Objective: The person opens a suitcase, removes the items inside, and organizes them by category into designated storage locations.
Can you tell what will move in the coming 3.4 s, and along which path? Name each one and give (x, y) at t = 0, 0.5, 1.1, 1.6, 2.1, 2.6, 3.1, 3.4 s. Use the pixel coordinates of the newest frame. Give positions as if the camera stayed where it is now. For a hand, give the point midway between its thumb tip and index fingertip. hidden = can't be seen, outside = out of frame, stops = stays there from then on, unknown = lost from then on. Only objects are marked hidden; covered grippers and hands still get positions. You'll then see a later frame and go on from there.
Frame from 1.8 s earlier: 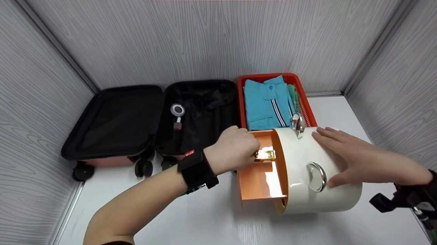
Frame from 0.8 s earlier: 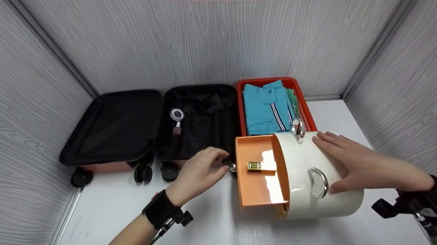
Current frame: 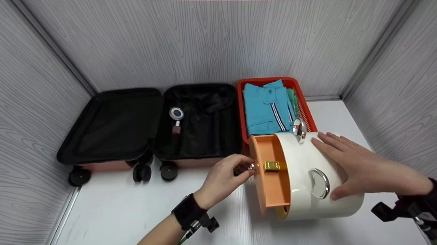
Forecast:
left hand: (252, 164) (274, 162) (270, 171) (271, 171) (250, 174) (238, 175) (205, 130) unknown

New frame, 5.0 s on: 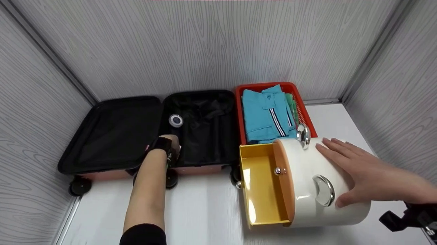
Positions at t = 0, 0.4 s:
left hand: (173, 151) (201, 128)

